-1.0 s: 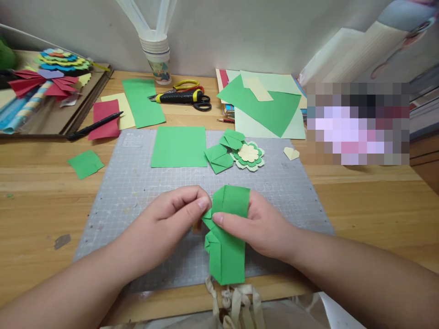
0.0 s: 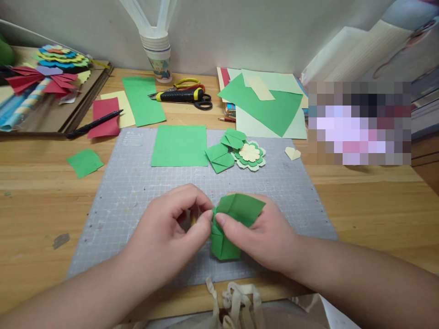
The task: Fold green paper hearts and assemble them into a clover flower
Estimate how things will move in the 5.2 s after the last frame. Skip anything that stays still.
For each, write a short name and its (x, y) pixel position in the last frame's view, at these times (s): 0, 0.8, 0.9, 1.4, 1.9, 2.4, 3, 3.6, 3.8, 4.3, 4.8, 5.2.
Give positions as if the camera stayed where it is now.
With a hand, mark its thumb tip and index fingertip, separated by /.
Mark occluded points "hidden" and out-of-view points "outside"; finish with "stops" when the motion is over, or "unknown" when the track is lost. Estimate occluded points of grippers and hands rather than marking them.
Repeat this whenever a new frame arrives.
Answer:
folded green paper heart: (232, 226) (233, 223) (233, 224) (231, 223) (233, 224) (232, 224) (231, 231) (232, 233) (232, 232) (225, 215) (218, 206) (210, 214)
left hand: (224, 213)/(224, 224) (234, 211)/(229, 213) (237, 215)/(228, 216) (233, 203)/(226, 213) (231, 202)/(226, 215) (234, 203)/(224, 217) (231, 209)/(220, 219) (229, 215)/(214, 235) (228, 211)/(217, 228) (218, 190)/(216, 210) (215, 199)/(207, 202) (217, 206)/(211, 209)
right hand: (231, 217)/(249, 230) (230, 211)/(244, 225) (230, 213)/(243, 227) (230, 211)/(236, 221) (232, 209)/(237, 219) (233, 214)/(240, 227) (229, 217)/(234, 227) (230, 223)/(237, 230) (229, 224)/(235, 232) (231, 209)/(229, 213) (249, 167)/(248, 185) (234, 200)/(237, 206)

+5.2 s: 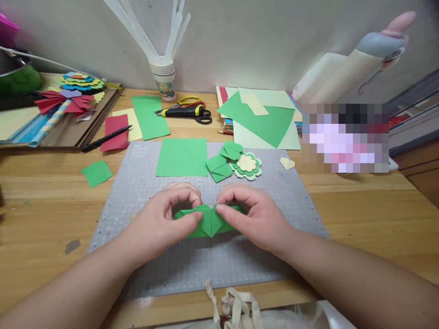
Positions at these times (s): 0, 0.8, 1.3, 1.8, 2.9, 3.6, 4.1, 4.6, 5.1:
folded green paper heart: (211, 220) (213, 210) (216, 220) (217, 209) (215, 214) (214, 217) (211, 207) (220, 190) (221, 194)
left hand: (217, 213)/(212, 215) (219, 194)/(214, 201) (221, 197)/(220, 194) (219, 207)/(228, 191) (220, 208)/(223, 211) (220, 211)/(223, 217) (215, 206)/(220, 211) (224, 216)/(232, 218) (229, 207)/(219, 215)
right hand: (232, 207)/(236, 213) (231, 203)/(235, 208) (231, 208)/(236, 212) (238, 205)/(241, 211) (231, 211)/(233, 215) (231, 215)/(233, 220) (235, 206)/(236, 197) (236, 192)/(234, 214) (234, 201)/(232, 226)

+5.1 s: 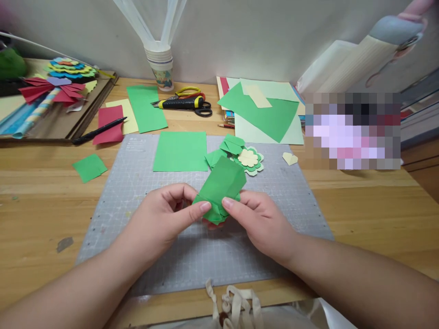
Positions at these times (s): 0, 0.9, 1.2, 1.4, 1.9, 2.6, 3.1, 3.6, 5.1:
folded green paper heart: (220, 190) (220, 191) (221, 191) (222, 194) (230, 188) (227, 187) (227, 185) (225, 187) (221, 193)
left hand: (229, 204)/(219, 212) (231, 208)/(214, 214) (230, 208)/(213, 217) (232, 211)/(213, 218) (239, 210)/(233, 213) (231, 205)/(218, 215) (224, 201)/(216, 218) (211, 192)/(214, 216) (236, 214)/(240, 223)
right hand: (235, 198)/(233, 224) (233, 199)/(227, 227) (229, 209)/(231, 228) (225, 220)/(226, 227) (233, 200)/(233, 214) (231, 202)/(233, 214) (233, 198)/(235, 210) (233, 197)/(233, 209) (228, 208)/(231, 215)

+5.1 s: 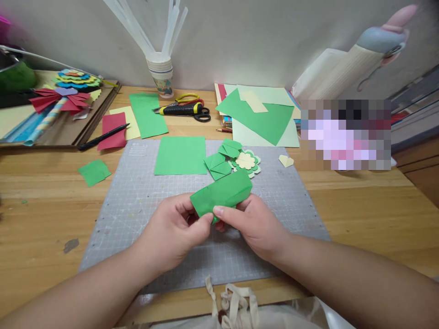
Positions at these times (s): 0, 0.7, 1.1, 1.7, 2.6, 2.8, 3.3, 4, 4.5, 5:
folded green paper heart: (220, 195) (207, 201) (213, 207) (213, 216) (221, 225) (220, 223) (208, 198) (200, 194) (202, 197) (205, 201)
left hand: (234, 215)/(238, 222) (224, 205)/(220, 195) (220, 199)/(213, 202) (219, 207)/(214, 214) (227, 210)/(216, 216) (226, 208)/(217, 208) (230, 211)/(224, 184) (221, 196)/(220, 196) (225, 199)/(221, 203) (231, 205)/(226, 209)
right hand: (226, 208)/(229, 215) (238, 197)/(240, 198) (233, 200)/(236, 197) (231, 213)/(237, 219) (225, 213)/(235, 213) (225, 206)/(233, 214) (230, 202)/(236, 200) (227, 201)/(224, 202) (225, 200)/(226, 210) (226, 204)/(233, 207)

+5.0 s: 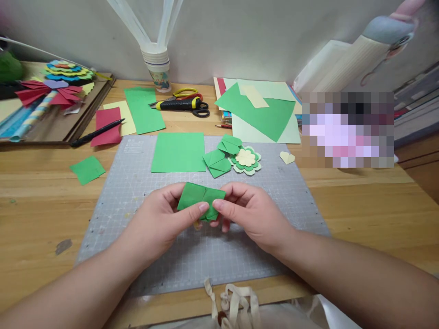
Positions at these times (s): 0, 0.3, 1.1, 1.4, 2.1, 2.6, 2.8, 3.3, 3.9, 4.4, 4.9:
folded green paper heart: (202, 200) (202, 201) (201, 202) (197, 201) (198, 213) (200, 205) (203, 207) (209, 230) (212, 233) (216, 225) (220, 210)
left hand: (231, 204)/(225, 208) (229, 202)/(225, 207) (228, 201)/(222, 211) (223, 198)/(215, 202) (224, 211)/(209, 217) (223, 204)/(214, 208) (228, 206)/(220, 209) (227, 208)/(223, 213) (223, 211)/(216, 221) (210, 214)/(203, 221) (211, 210)/(227, 215)
right hand: (225, 203)/(232, 206) (222, 205)/(231, 208) (233, 192)/(229, 223) (222, 205)/(233, 211) (226, 223)/(251, 225) (228, 214)/(241, 221) (231, 201)/(244, 213) (228, 213)/(242, 224) (231, 217)/(244, 226) (235, 209)/(250, 221) (234, 189)/(249, 202)

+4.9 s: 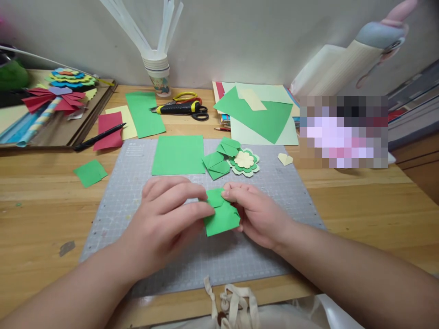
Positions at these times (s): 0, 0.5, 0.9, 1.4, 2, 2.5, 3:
folded green paper heart: (219, 212) (204, 189) (209, 199) (219, 179) stops
square green paper sheet: (178, 155) (178, 155) (178, 155) (178, 155) (178, 155) (174, 156) (156, 149)
left hand: (210, 212)/(226, 216) (220, 193)/(210, 193) (230, 209)/(220, 208) (210, 190)/(205, 177) (187, 168)/(182, 150) (198, 148)/(195, 134) (178, 136)/(167, 138)
right hand: (233, 191)/(247, 203) (235, 185)/(232, 184) (228, 193)/(230, 200) (238, 176)/(244, 183) (247, 165)/(250, 144) (246, 169)/(247, 149) (233, 187)/(228, 159)

